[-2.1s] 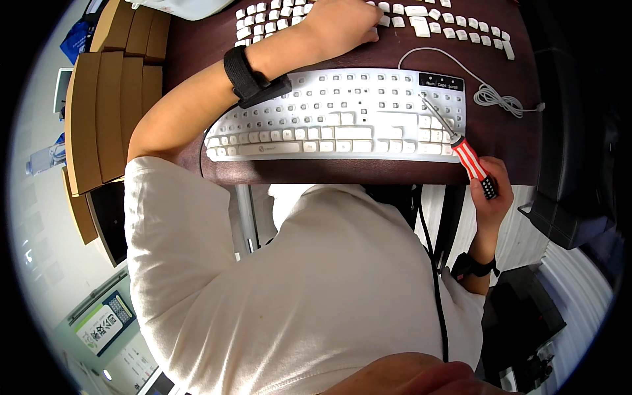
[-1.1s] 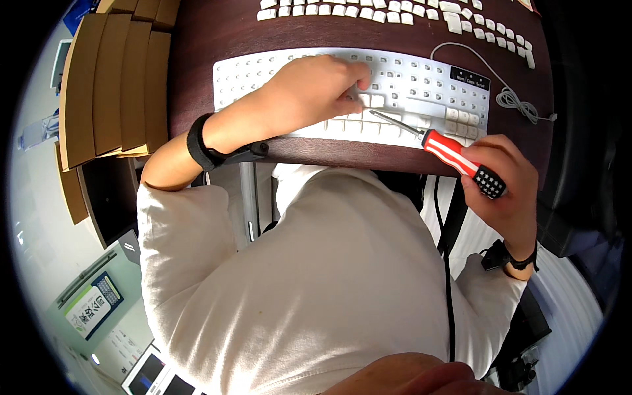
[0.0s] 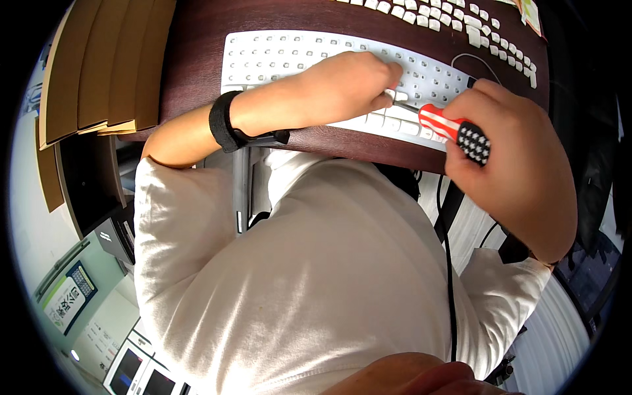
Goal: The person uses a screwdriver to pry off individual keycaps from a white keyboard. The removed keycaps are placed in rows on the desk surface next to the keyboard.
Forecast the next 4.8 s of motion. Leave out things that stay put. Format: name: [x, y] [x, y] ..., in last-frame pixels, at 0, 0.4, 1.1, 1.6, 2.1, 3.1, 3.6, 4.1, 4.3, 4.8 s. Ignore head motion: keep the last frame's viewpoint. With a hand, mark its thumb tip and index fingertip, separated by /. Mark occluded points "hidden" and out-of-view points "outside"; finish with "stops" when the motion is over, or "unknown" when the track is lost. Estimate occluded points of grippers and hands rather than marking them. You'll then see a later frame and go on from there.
screwdriver with stars-and-stripes handle: [436, 119] [452, 144] [466, 145] [463, 151] [462, 151] [461, 151] [463, 137] [460, 134] [458, 140] [466, 130]
small white keycap: [390, 94] [393, 97] hidden hidden hidden [446, 31] stops
left hand: [387, 101]/[386, 84] [392, 102]/[386, 87] [446, 26]/[438, 26] [439, 25]/[428, 20] [438, 21]/[426, 17] [393, 107]/[397, 90] [394, 105]/[398, 87] [397, 105]/[398, 88] [396, 105]/[397, 88] [397, 112]/[398, 89]
right hand: [468, 142]/[461, 120] [474, 175]/[476, 153] [480, 177]/[487, 160] [476, 180]/[484, 162] [474, 181]/[482, 163] [484, 181]/[488, 157] [490, 165]/[490, 142] [487, 162]/[486, 140] [484, 170]/[483, 147] [493, 152]/[489, 131]

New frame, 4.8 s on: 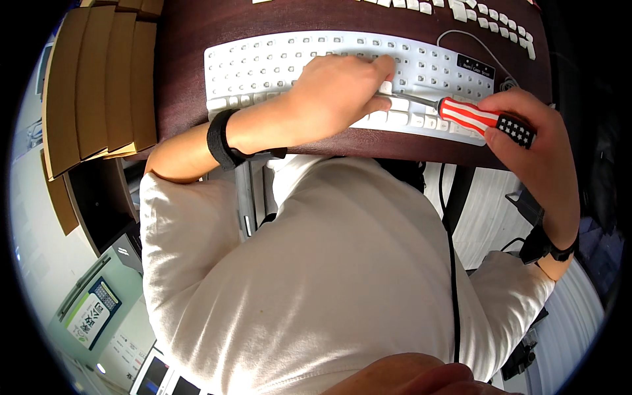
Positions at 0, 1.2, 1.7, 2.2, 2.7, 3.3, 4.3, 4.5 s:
screwdriver with stars-and-stripes handle: [459, 113] [456, 118] [455, 122] [457, 126] [464, 111] [461, 110] [454, 118] [452, 120]
left hand: [385, 102]/[383, 77] [390, 100]/[385, 76] [387, 99]/[382, 77] [388, 91]/[383, 76] [388, 88]/[381, 77] [389, 87]/[381, 76] [386, 90]/[381, 79] [384, 90]/[380, 79]
right hand: [491, 135]/[485, 111] [483, 150]/[480, 125] [486, 157]/[483, 130] [490, 163]/[486, 135] [501, 134]/[490, 111] [502, 137]/[487, 109] [478, 144]/[475, 121] [473, 141]/[476, 123]

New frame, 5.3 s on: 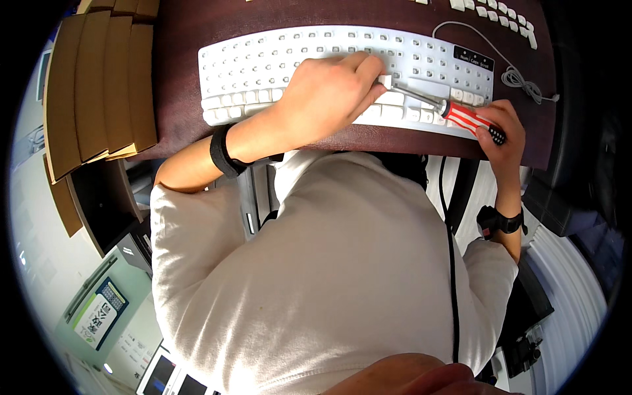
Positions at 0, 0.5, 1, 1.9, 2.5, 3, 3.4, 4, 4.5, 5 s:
screwdriver with stars-and-stripes handle: [452, 112] [470, 122] [512, 113] [519, 121] [514, 121] [514, 118] [513, 108] [509, 104] stops
small white keycap: [385, 81] [412, 41] [421, 27] [434, 5] [436, 11] [439, 17] [387, 51] hidden hidden hidden
left hand: [379, 88]/[375, 74] [412, 51]/[399, 35] [434, 5]/outside [432, 6]/outside [421, 11]/[431, 5] [435, 23]/[444, 15] [381, 56]/[391, 49] [392, 66]/[399, 63] [387, 71]/[392, 64] [394, 69]/[395, 59]
right hand: [475, 128]/[478, 111] [508, 125]/[502, 120] [540, 130]/[529, 121] [522, 129]/[529, 124] [537, 133]/[526, 126] [539, 132]/[528, 124] [538, 127]/[529, 118] stops

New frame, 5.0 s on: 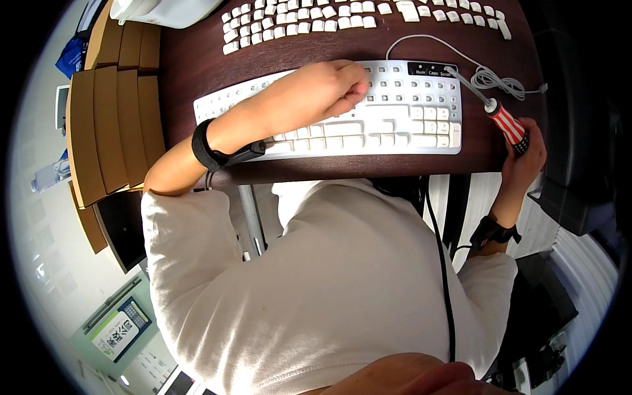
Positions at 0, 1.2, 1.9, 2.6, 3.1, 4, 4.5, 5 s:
screwdriver with stars-and-stripes handle: [493, 108] [494, 109] [490, 111] [484, 117] stops
small white keycap: hidden [357, 90] [370, 44] [389, 23] stops
left hand: [355, 99]/[354, 89] [354, 103]/[356, 81] [366, 53]/[365, 39] [382, 22]/[394, 13] [385, 22]/[388, 12] [382, 18]/[383, 12] [367, 23]/[361, 13] [372, 20]/[367, 11]

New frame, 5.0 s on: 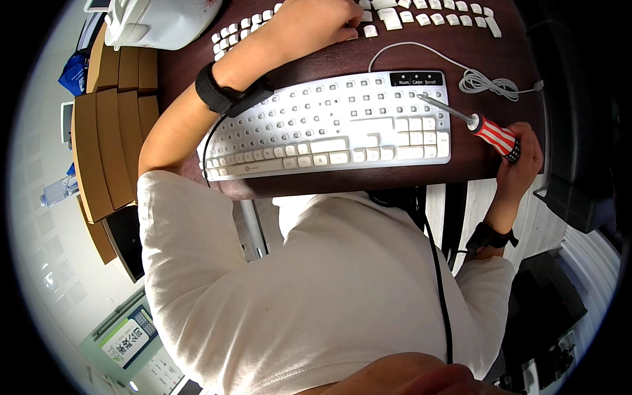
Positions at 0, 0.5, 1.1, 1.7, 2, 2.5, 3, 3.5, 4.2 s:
screwdriver with stars-and-stripes handle: [477, 123] [489, 120] [504, 103] [246, 139] [232, 131] [195, 160] [205, 177] [212, 185] [285, 161]
left hand: [356, 31]/[350, 22] [223, 104]/[219, 95] [230, 177]/[216, 151] [228, 171]/[219, 151] [231, 169]/[218, 150] [228, 167]/[217, 150] [229, 163]/[220, 148] [225, 158]/[222, 144] [224, 160]/[220, 147]
right hand: [525, 131]/[509, 127] [511, 131]/[515, 123] [534, 118]/[525, 113] [236, 102]/[245, 97] [214, 96]/[221, 90] [174, 137]/[178, 128] [208, 178]/[198, 165] [221, 204]/[215, 188] [307, 188]/[292, 159]

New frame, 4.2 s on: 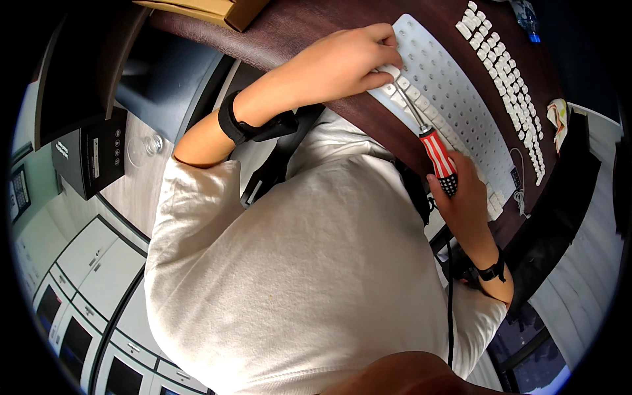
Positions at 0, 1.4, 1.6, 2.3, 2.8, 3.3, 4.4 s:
screwdriver with stars-and-stripes handle: [431, 141] [494, 168] [491, 168] [491, 169] [492, 170] [464, 152] [461, 116]
wide white keycap: [390, 70] [459, 43] [461, 41] [457, 37] [462, 39] stops
left hand: [388, 78]/[398, 64] [447, 35]/[453, 31] [449, 35]/[457, 29] [440, 24]/[445, 18] [445, 24]/[445, 17] [392, 89]/[403, 71] [401, 83]/[406, 72]
right hand: [431, 177]/[448, 151] [479, 195]/[493, 182] [478, 196]/[491, 183] [478, 195]/[491, 183] [479, 196]/[492, 184] [474, 188]/[486, 163] [493, 139]/[496, 117]

